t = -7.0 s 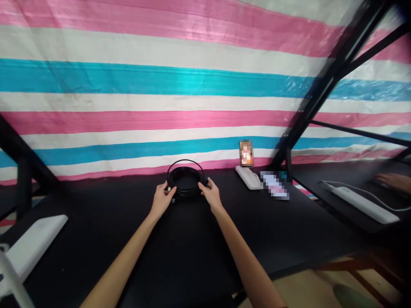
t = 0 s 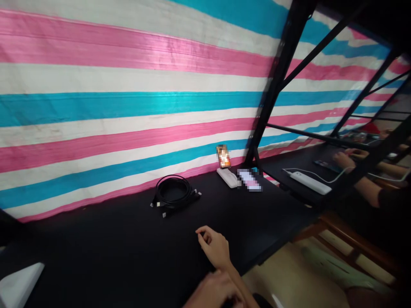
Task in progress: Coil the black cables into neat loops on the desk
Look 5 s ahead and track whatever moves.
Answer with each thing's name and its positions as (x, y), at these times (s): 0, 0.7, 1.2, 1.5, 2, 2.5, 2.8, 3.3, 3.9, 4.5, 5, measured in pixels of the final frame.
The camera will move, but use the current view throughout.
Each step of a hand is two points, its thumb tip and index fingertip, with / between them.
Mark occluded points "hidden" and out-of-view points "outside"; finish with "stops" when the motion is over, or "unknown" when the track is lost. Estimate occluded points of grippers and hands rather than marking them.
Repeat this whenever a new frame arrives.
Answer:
right hand: (201, 235)/(197, 234) (189, 193)/(197, 184) (192, 191)/(194, 187) (195, 190)/(194, 191) (190, 192)/(191, 189) (187, 194)/(191, 187) stops

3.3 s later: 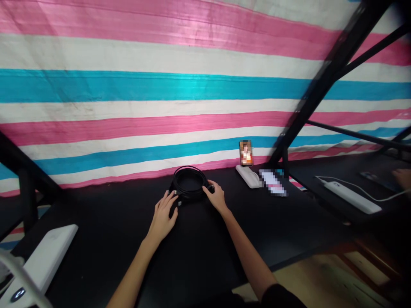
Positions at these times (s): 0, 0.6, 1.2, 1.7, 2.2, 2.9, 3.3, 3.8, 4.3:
black cable: (189, 181) (189, 181) (189, 181) (189, 181) (189, 181) (189, 181) (189, 181) (187, 180) (192, 172)
right hand: (204, 187)/(207, 181) (204, 187)/(207, 181) (204, 187)/(207, 181) (204, 187)/(207, 181) (204, 188)/(207, 181) (204, 188)/(205, 183) (199, 183)/(203, 185) (203, 176)/(203, 178) (207, 173)/(204, 176)

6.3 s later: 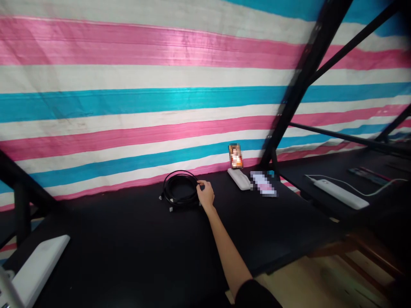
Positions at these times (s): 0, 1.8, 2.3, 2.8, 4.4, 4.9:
black cable: (180, 187) (180, 187) (180, 187) (180, 187) (182, 188) (147, 205)
bundle of coiled black cables: (181, 193) (181, 193) (181, 193) (181, 193) (183, 193) (148, 211)
right hand: (200, 186)/(198, 183) (202, 188)/(199, 185) (199, 187)/(196, 184) (193, 190)/(190, 186) (193, 192)/(196, 185) (192, 188)/(197, 175)

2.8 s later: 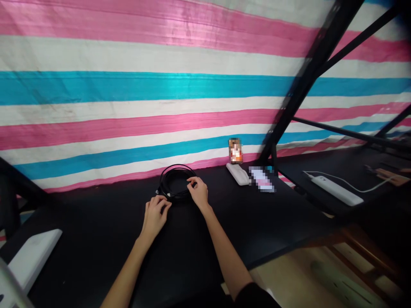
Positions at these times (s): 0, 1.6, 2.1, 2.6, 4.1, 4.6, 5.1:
black cable: (177, 181) (179, 182) (143, 199) (113, 203) (96, 196) stops
bundle of coiled black cables: (178, 187) (180, 187) (144, 205) (115, 209) (103, 201) stops
right hand: (191, 184)/(188, 181) (191, 186)/(194, 179) (190, 182)/(196, 169) (168, 194)/(167, 196) (172, 209)/(171, 210) stops

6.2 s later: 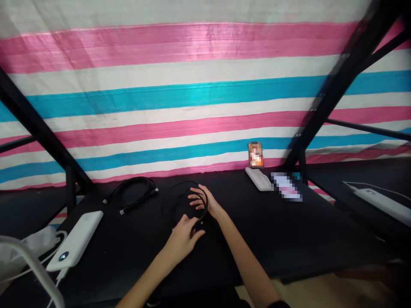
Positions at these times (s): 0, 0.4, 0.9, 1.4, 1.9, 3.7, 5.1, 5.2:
black cable: (184, 207) (182, 206) (182, 203) (188, 190) (193, 191) (196, 184) (191, 185) (189, 187)
left hand: (203, 229)/(202, 222) (171, 193)/(167, 188) (168, 195)/(166, 198) (148, 191)/(153, 195) (160, 194)/(163, 195) (164, 194)/(164, 191) (156, 194)/(164, 200) (156, 194)/(163, 199)
right hand: (200, 185)/(190, 190) (195, 188)/(191, 185) (198, 184)/(194, 187) (217, 176)/(215, 181) (224, 176)/(220, 178) (228, 176)/(224, 172) (218, 176)/(214, 172) (215, 177)/(211, 173)

